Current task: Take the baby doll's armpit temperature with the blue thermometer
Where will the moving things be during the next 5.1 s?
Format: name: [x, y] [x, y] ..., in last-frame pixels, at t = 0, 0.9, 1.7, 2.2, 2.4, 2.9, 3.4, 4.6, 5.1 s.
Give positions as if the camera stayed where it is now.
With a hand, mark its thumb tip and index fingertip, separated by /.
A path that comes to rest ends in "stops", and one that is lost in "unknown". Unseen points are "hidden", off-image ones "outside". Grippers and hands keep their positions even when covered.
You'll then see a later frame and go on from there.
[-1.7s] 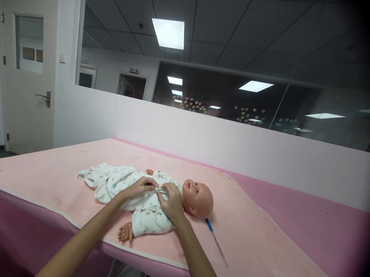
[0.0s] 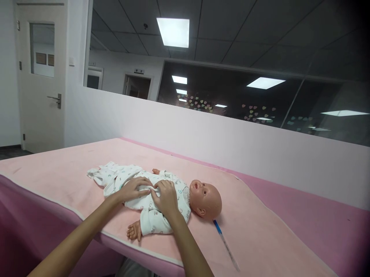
blue-tipped thermometer: [226, 245] [226, 245] [226, 245] [226, 245] [208, 220] [176, 177] [175, 176] [207, 168] [228, 166]
left hand: [152, 191]/[155, 188] [149, 188]/[151, 188] [150, 190]/[153, 187] [150, 188]/[150, 189] [147, 173]/[147, 175] [168, 178]/[169, 171] [160, 175]/[164, 170] [164, 176]/[166, 176] [165, 179]/[164, 184]

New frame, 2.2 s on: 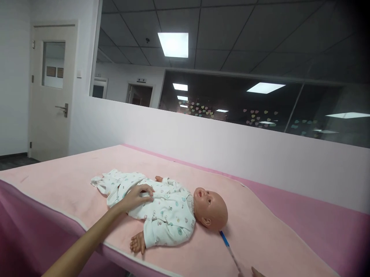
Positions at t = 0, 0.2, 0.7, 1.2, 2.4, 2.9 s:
blue-tipped thermometer: [231, 252] [211, 227] [179, 185] [178, 185] [210, 177] [231, 175]
left hand: [153, 197]/[152, 198] [150, 182]/[150, 184] [171, 187]/[172, 179] [163, 183]/[166, 178] [167, 184]/[168, 184] [168, 187]/[167, 193]

